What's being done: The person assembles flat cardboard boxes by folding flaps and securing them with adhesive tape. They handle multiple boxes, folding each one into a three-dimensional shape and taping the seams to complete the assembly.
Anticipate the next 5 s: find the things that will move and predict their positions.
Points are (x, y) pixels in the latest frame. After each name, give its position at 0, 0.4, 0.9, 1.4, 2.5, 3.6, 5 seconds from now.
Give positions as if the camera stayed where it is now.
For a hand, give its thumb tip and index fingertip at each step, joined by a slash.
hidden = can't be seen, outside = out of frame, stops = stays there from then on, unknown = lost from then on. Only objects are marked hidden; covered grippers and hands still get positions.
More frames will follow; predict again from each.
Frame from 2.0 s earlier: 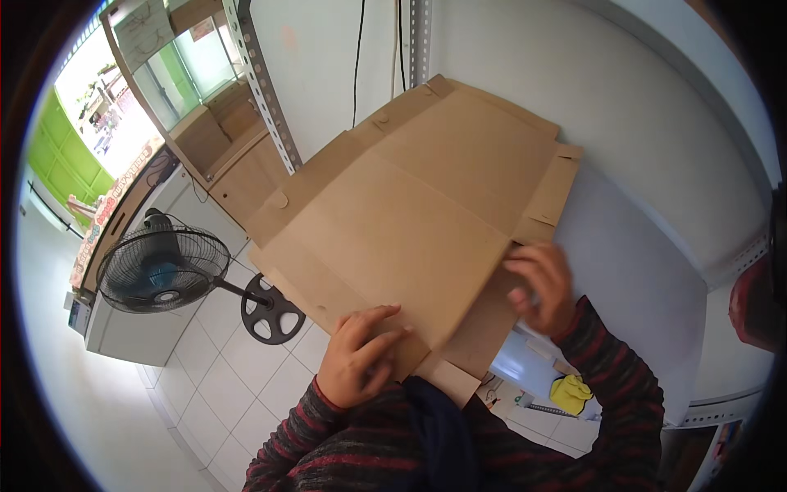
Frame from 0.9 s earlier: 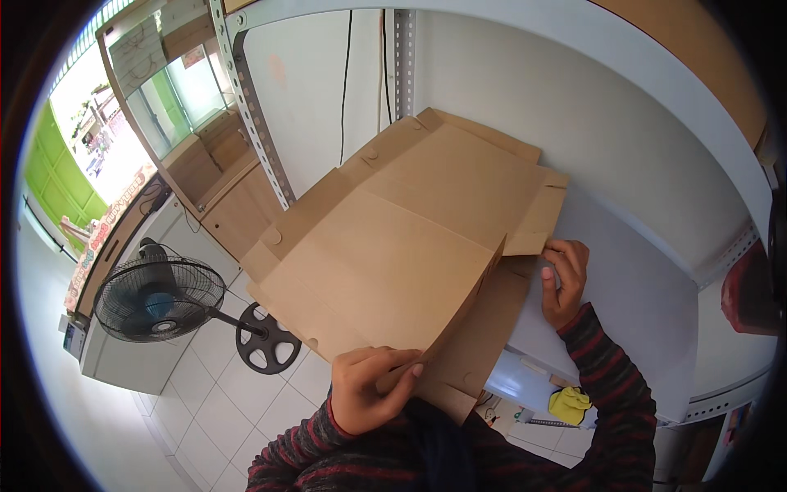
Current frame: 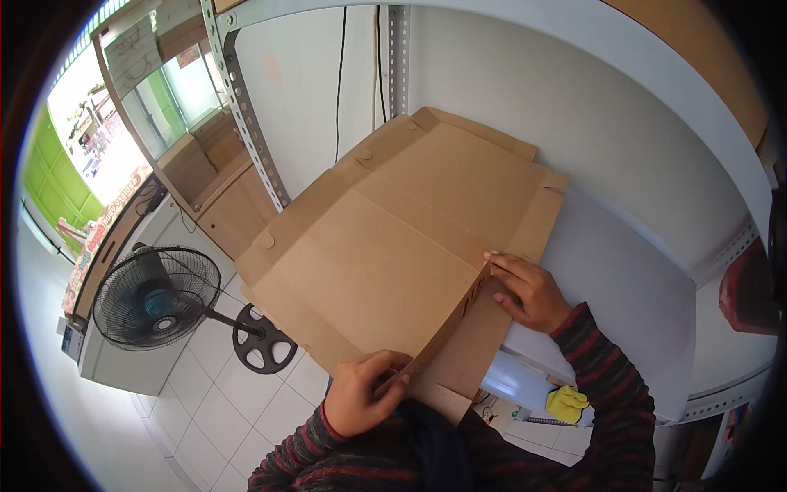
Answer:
brown cardboard pizza box: (412, 234) (413, 240) (404, 250) (382, 263) (406, 232) (409, 236) (411, 237)
left hand: (404, 379)/(407, 365) (402, 381)/(408, 370) (412, 402)/(421, 388) (391, 424)/(395, 396) (367, 353)/(360, 354) (402, 348)/(402, 339) (414, 364)/(415, 350)
right hand: (500, 293)/(490, 266) (565, 233)/(566, 216) (519, 262)/(512, 232) (482, 376)/(481, 336) (452, 315)/(451, 310) (445, 355)/(447, 352) (435, 347)/(435, 337)

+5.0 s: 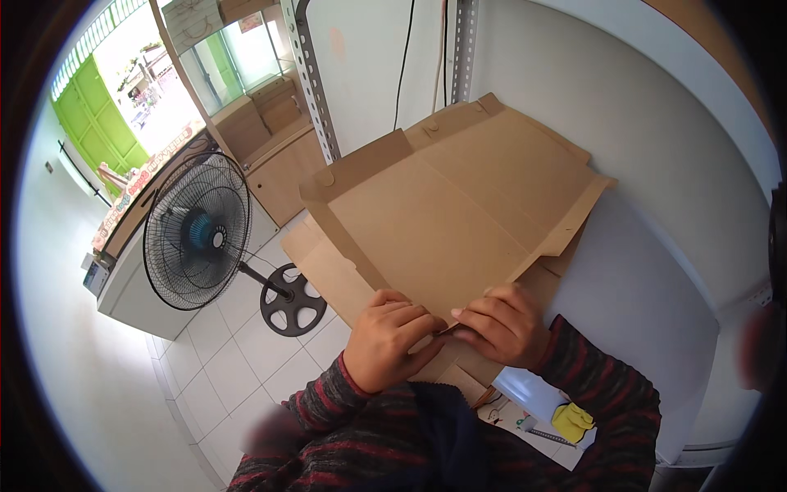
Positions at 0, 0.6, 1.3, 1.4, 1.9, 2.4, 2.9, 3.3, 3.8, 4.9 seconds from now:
brown cardboard pizza box: (461, 212) (459, 204) (475, 219) (475, 219) (516, 237) (534, 229) (531, 229) (481, 185) (468, 212) (483, 216)
left hand: (439, 341)/(443, 327) (442, 335)/(441, 330) (324, 228)/(318, 213) (328, 214)/(322, 205) (392, 321)/(407, 309) (424, 164)/(414, 170) (448, 148)/(445, 126) (340, 176)/(331, 144) (380, 280)/(368, 273) (489, 380)/(522, 367)
right hand: (463, 329)/(466, 317) (460, 327)/(463, 324) (606, 255)/(609, 241) (614, 234)/(616, 228) (640, 240)/(629, 225) (651, 372)/(659, 350) (653, 357)/(646, 357) (651, 212)/(646, 214) (626, 227)/(625, 215) (586, 355)/(590, 356)

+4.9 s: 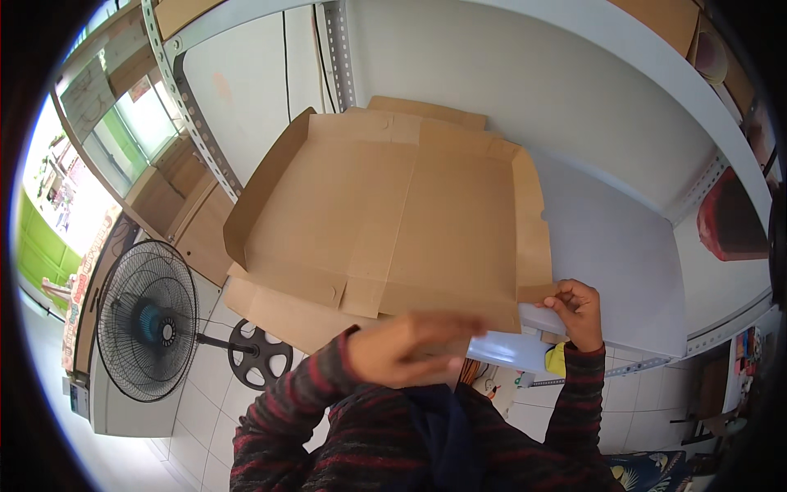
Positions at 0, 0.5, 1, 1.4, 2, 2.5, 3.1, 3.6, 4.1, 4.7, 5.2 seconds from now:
left hand: (458, 359)/(484, 335) (416, 433)/(442, 413) (432, 341)/(454, 317) (498, 285)/(501, 277) (496, 292)/(496, 285) (497, 294)/(504, 288) (497, 304)/(514, 294) (497, 302)/(507, 292) stops
right hand: (546, 299)/(549, 299) (532, 297)/(541, 295) (526, 295)/(528, 286) (518, 318)/(532, 303) (512, 327)/(513, 327) (515, 313)/(517, 317) stops

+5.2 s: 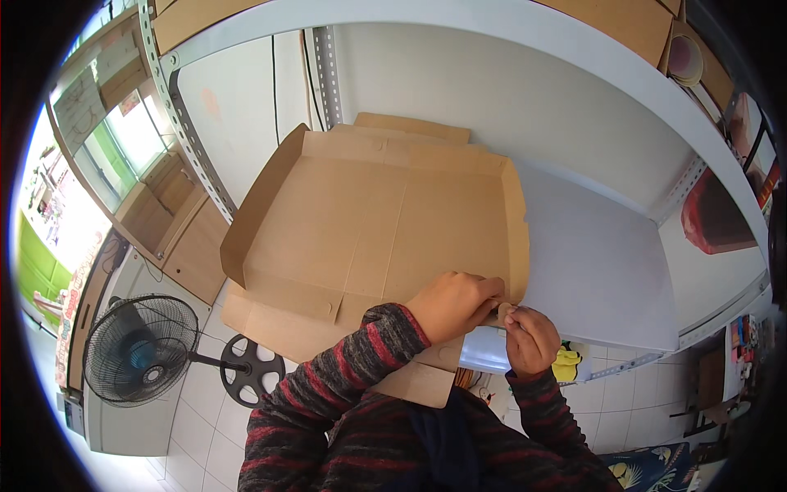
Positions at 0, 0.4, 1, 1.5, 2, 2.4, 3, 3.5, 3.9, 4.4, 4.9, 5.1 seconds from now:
brown cardboard pizza box: (384, 229) (383, 229) (385, 229) (384, 229) (384, 229) (387, 230) (388, 232) (386, 234) (381, 235) (379, 241) (382, 233) (408, 219)
left hand: (490, 305)/(493, 298) (490, 302)/(496, 297) (497, 297)/(493, 291) (495, 300)/(494, 294) (497, 313)/(496, 303) (496, 318)/(497, 309) (495, 303)/(498, 298) (504, 320)/(490, 318) (517, 325)/(502, 318) (357, 306)/(381, 275) (241, 322)/(241, 292) (275, 325)/(273, 316)
right hand: (507, 317)/(511, 322) (507, 317)/(510, 319) (507, 319)/(510, 322) (508, 318)/(511, 323) (507, 322)/(511, 323) (514, 315)/(522, 308) (534, 245)/(539, 228) (500, 209)/(509, 187) (490, 217)/(496, 208) (564, 189)/(563, 178) (523, 312)/(520, 302) (567, 241)/(565, 232)

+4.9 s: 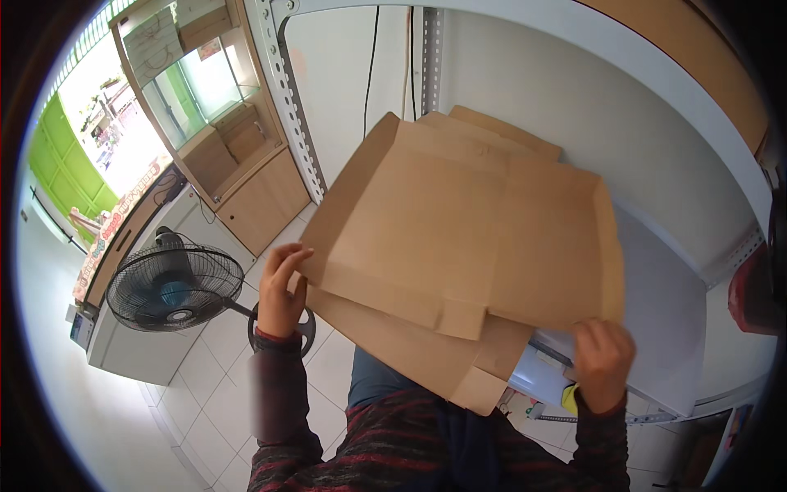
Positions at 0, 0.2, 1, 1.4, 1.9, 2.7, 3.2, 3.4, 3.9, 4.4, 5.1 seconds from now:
brown cardboard pizza box: (473, 231) (502, 223) (506, 212) (518, 216) stops
left hand: (300, 284)/(309, 255) (337, 295)/(338, 286) (386, 304)/(378, 292) (413, 304)/(414, 301) (424, 309)/(437, 301) (429, 311)/(436, 305) (430, 307)/(430, 304) stops
right hand: (579, 339)/(581, 329) (632, 282)/(633, 273) (454, 334)/(453, 329) (458, 330)/(459, 329) (456, 323)/(467, 327) (458, 320)/(462, 320) (458, 322)/(460, 321) (459, 322)/(461, 320) (459, 325)/(456, 321) (460, 327)/(456, 323) (461, 325)/(469, 329)

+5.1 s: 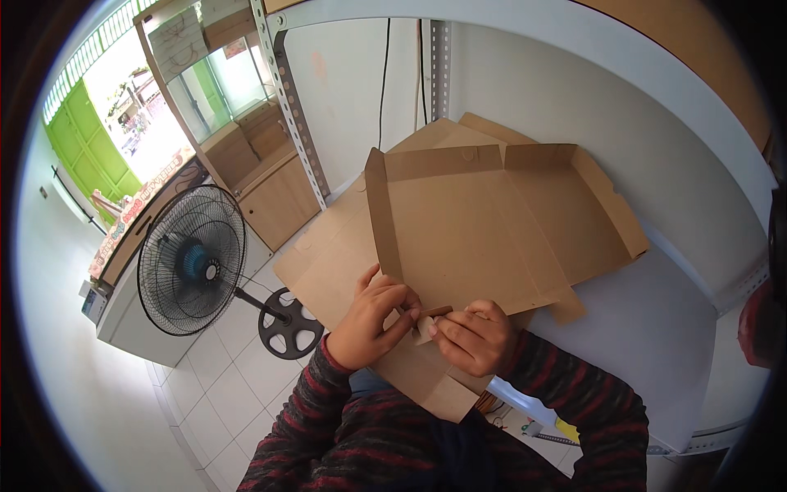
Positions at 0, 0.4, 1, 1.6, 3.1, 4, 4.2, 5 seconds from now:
brown cardboard pizza box: (510, 229) (511, 229) (512, 230) (511, 228) (509, 227) (519, 228) (509, 229) (470, 209)
left hand: (412, 313)/(411, 309) (413, 312)/(415, 312) (414, 311)/(416, 309) (413, 314)/(419, 311) (421, 321)/(419, 318) (501, 307)/(507, 290) (474, 312)/(488, 305) (489, 314)/(491, 305)
right hand: (440, 332)/(448, 337) (444, 330)/(451, 337) (442, 329)/(451, 337) (442, 325)/(449, 332) (436, 319)/(443, 315) (557, 328)/(557, 314) (561, 322)/(561, 312) (502, 316)/(513, 301)

